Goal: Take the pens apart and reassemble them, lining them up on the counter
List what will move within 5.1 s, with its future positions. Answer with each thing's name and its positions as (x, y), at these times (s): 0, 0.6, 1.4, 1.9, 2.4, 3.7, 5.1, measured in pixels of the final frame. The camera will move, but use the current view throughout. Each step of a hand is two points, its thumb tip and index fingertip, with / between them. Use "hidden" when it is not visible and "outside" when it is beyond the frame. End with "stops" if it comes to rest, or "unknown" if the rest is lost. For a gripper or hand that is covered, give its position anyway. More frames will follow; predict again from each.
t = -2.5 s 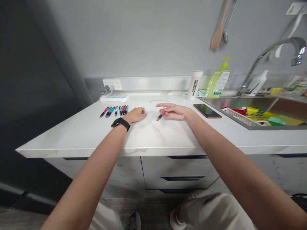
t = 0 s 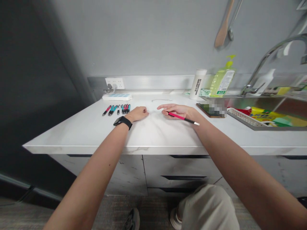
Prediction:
pink pen barrel: (177, 116) (163, 116) (156, 113) (163, 116) (167, 114) (177, 111) (155, 110)

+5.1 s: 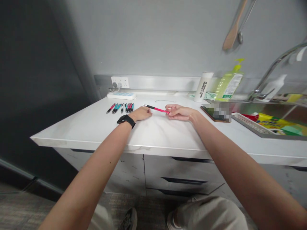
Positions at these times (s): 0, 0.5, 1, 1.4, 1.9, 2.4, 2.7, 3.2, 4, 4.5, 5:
pink pen barrel: (159, 110) (172, 109) (159, 106) (170, 119) (158, 113) (160, 113) (166, 109) (159, 111) (158, 112) (159, 114) (161, 113)
left hand: (151, 114)/(149, 116) (152, 114)/(149, 115) (151, 114)/(150, 115) (151, 114)/(149, 115) (151, 114)/(150, 116) (151, 114)/(149, 116) (152, 114)/(150, 116) (160, 113)/(159, 112) (161, 113)/(166, 109) (163, 113)/(165, 112) (161, 114)/(168, 111)
right hand: (170, 118)/(167, 109) (166, 109)/(166, 108) (168, 115)/(164, 107) (169, 119)/(164, 108) (165, 110)/(164, 106) (168, 112)/(164, 105) (169, 117)/(168, 107) (164, 109)/(163, 105) (163, 110)/(162, 103) (165, 111)/(162, 103) (166, 111)/(163, 103)

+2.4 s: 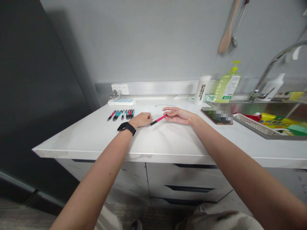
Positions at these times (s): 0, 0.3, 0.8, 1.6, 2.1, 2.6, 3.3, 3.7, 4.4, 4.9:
pink pen barrel: (160, 119) (166, 114) (159, 116) (158, 118) (160, 119) (162, 118) (168, 117) (164, 120) (172, 118) (172, 118)
left hand: (152, 120)/(150, 122) (152, 120)/(150, 122) (161, 119)/(160, 118) (161, 119)/(166, 114) (163, 119)/(166, 117) (162, 120)/(168, 116) (163, 116)/(165, 112) (164, 119)/(168, 114) (164, 122)/(169, 118) (164, 124)/(170, 119)
right hand: (168, 117)/(164, 110) (170, 122)/(168, 112) (165, 114)/(163, 110) (164, 115)/(161, 108) (166, 116)/(162, 108) (167, 116)/(163, 108) (162, 111)/(162, 111) (163, 109)/(165, 111) (162, 113)/(163, 115) (162, 114)/(162, 116)

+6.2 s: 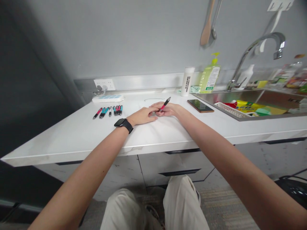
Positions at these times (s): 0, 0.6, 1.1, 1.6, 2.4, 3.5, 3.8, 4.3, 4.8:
pink pen barrel: (163, 107) (165, 111) (151, 110) (155, 109) (166, 109) (158, 104) (155, 105) stops
left hand: (157, 118)/(160, 113) (157, 119)/(160, 114) (156, 112)/(161, 112) (156, 118)/(156, 117) (157, 118)/(159, 116) (157, 113)/(155, 115) (157, 113)/(156, 112) (154, 110)/(153, 112) (148, 112)/(146, 110)
right hand: (152, 111)/(151, 111) (152, 112)/(151, 111) (151, 109)/(150, 108) (151, 110)/(151, 109) (153, 112)/(150, 111) (150, 105)/(150, 108) (151, 106)/(150, 107) (152, 107)/(150, 105) (154, 99)/(154, 101)

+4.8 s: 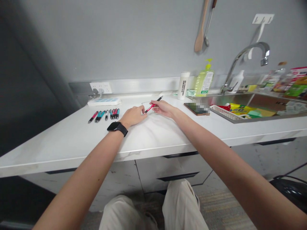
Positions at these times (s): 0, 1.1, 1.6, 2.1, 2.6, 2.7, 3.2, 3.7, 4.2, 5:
pink pen barrel: (151, 107) (147, 115) (147, 117) (140, 120) (158, 106) (160, 118) (162, 120) (158, 127) (141, 118) (143, 109)
left hand: (145, 115)/(144, 113) (137, 118)/(135, 118) (137, 118)/(135, 118) (138, 119)/(135, 119) (137, 118)/(135, 118) (137, 118)/(135, 118) (137, 120)/(138, 121) (138, 119)/(135, 122) (142, 116)/(141, 116) (148, 115)/(150, 118)
right hand: (151, 102)/(151, 104) (152, 111)/(151, 108) (153, 111)/(151, 107) (154, 114)/(148, 108) (153, 110)/(149, 108) (152, 110)/(149, 110) (148, 113)/(148, 114) (148, 114)/(147, 114) (149, 109)/(150, 109) (144, 105)/(145, 110)

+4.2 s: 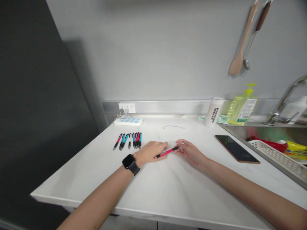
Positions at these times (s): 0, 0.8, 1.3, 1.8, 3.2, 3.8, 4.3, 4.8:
pink pen barrel: (166, 153) (171, 148) (173, 148) (174, 141) (175, 139) (178, 138) (183, 140) (182, 140)
left hand: (169, 155)/(167, 153) (178, 157)/(178, 160) (175, 158)/(172, 155) (170, 146)/(167, 144) (170, 140)/(169, 148) (171, 143)/(170, 149) (159, 149)/(160, 151) (161, 150)/(160, 152)
right hand: (176, 144)/(177, 143) (173, 144)/(173, 148) (176, 140)/(176, 143) (179, 138)/(178, 138) (181, 137)/(181, 134) (183, 135)/(183, 131) (186, 138)/(184, 133) (186, 139)/(182, 132)

